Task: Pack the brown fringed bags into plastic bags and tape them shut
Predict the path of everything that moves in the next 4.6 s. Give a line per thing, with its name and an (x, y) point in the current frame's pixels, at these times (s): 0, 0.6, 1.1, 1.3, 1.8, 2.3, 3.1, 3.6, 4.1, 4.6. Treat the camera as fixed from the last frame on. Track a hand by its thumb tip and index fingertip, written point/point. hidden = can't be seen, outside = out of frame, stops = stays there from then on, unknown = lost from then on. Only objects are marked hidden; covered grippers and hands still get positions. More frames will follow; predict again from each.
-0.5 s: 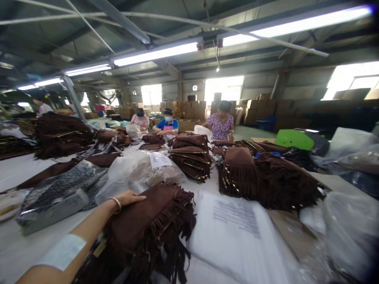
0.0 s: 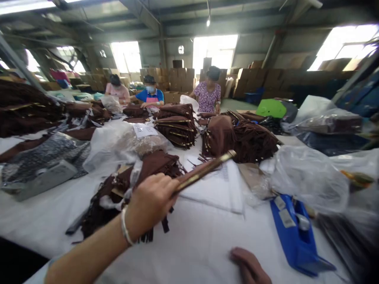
brown fringed bag: (195, 174) (212, 258) (217, 261) (218, 266) (222, 269) (216, 259) (208, 243) (214, 250) (214, 253) (215, 249)
left hand: (178, 196)/(179, 190) outside/(150, 279) outside outside outside outside (163, 233)/(166, 230) outside (191, 252)/(192, 238) (158, 272)/(170, 271)
right hand: (245, 259)/(242, 252) outside outside outside/(165, 274) (187, 276)/(178, 251) outside/(185, 258) (207, 258)/(190, 234) (203, 265)/(187, 242) outside/(199, 283) (197, 268)/(182, 248)

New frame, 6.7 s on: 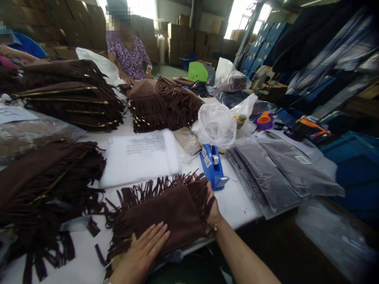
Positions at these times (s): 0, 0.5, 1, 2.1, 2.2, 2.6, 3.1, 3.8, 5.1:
brown fringed bag: (161, 221) (153, 229) (158, 226) (151, 215) (154, 219) (157, 223) (152, 201) stops
left hand: (147, 250)/(170, 235) (106, 247)/(114, 240) (118, 203)/(124, 202) (137, 243)/(147, 234) (132, 236)/(145, 230) (150, 225)/(159, 209) (145, 175)/(145, 173) (140, 166)/(137, 171) (146, 173)/(145, 171)
right hand: (194, 188)/(185, 185) (198, 203)/(189, 202) (174, 177)/(171, 188) (177, 214)/(165, 218) (190, 182)/(178, 184) (176, 203)/(169, 197) (198, 175)/(192, 176) (194, 174)/(190, 176) (147, 167)/(153, 171)

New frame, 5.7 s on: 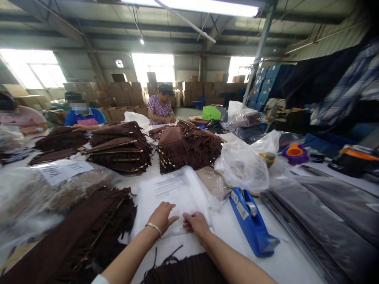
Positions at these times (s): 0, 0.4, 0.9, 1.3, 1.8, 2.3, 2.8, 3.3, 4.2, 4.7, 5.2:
brown fringed bag: (187, 274) (187, 274) (187, 274) (187, 274) (187, 274) (187, 274) (187, 274) (187, 274) outside outside hidden
translucent plastic packing bag: (172, 201) (173, 199) (176, 197) (182, 193) (182, 196) (175, 202) (178, 221) (186, 221) (192, 275) outside outside
left hand: (175, 214)/(175, 210) (178, 216)/(179, 215) (172, 200)/(171, 203) (180, 206)/(176, 208) (184, 209)/(179, 212) (179, 209)/(182, 206) (133, 244)/(136, 239) (170, 238)/(169, 234) unknown
right hand: (184, 213)/(187, 219) (185, 214)/(187, 219) (184, 210)/(187, 219) (182, 203)/(181, 204) (185, 206)/(185, 207) (183, 225)/(181, 210) (228, 222)/(224, 212) (226, 245)/(223, 242) unknown

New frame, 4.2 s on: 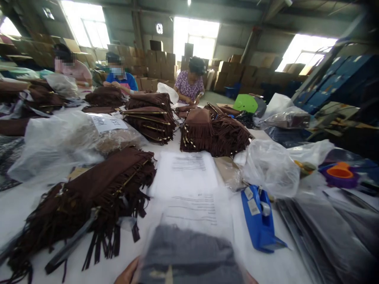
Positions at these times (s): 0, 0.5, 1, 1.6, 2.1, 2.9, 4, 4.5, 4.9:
brown fringed bag: (190, 260) (189, 283) outside (196, 243) (197, 247) (191, 243) hidden (196, 247) (194, 247)
translucent plastic packing bag: (194, 234) (191, 265) (207, 267) (196, 255) (197, 259) (190, 249) hidden (196, 267) (195, 260)

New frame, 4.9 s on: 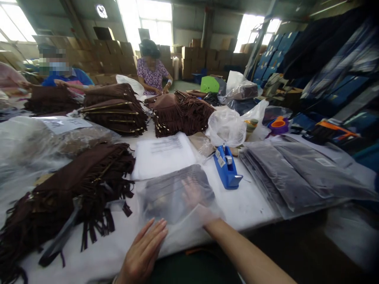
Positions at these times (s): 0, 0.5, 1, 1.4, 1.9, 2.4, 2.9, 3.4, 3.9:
brown fringed bag: (175, 197) (175, 199) (175, 196) (175, 198) (174, 209) (172, 207) (170, 205) (170, 211) (168, 212)
translucent plastic packing bag: (176, 205) (175, 207) (175, 203) (174, 203) (170, 214) (169, 211) (167, 207) (168, 214) (164, 216)
piece of clear tape: hidden hidden hidden hidden hidden hidden (234, 169) (239, 182) (179, 205)
left hand: (154, 244)/(166, 233) (142, 256)/(160, 240) (145, 254)/(154, 238) (135, 231)/(138, 225) (173, 216)/(169, 215) unknown
right hand: (181, 202)/(181, 189) (196, 236)/(188, 216) (217, 243)/(202, 214) (213, 213)/(208, 212) (206, 212)/(212, 222) (245, 169)/(239, 171) (242, 170)/(238, 167) (235, 183)/(246, 169) (187, 215)/(176, 199)

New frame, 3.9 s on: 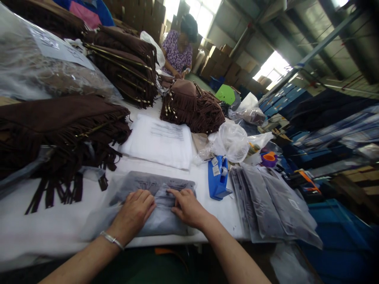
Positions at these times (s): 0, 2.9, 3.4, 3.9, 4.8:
brown fringed bag: (154, 201) hidden hidden hidden (270, 203)
translucent plastic packing bag: (148, 204) hidden hidden hidden (270, 203)
brown fringed bag: (65, 122) (65, 122) (74, 117) (51, 48) (197, 164)
left hand: (155, 204)/(153, 206) (75, 150)/(80, 146) (85, 105)/(80, 103) unknown

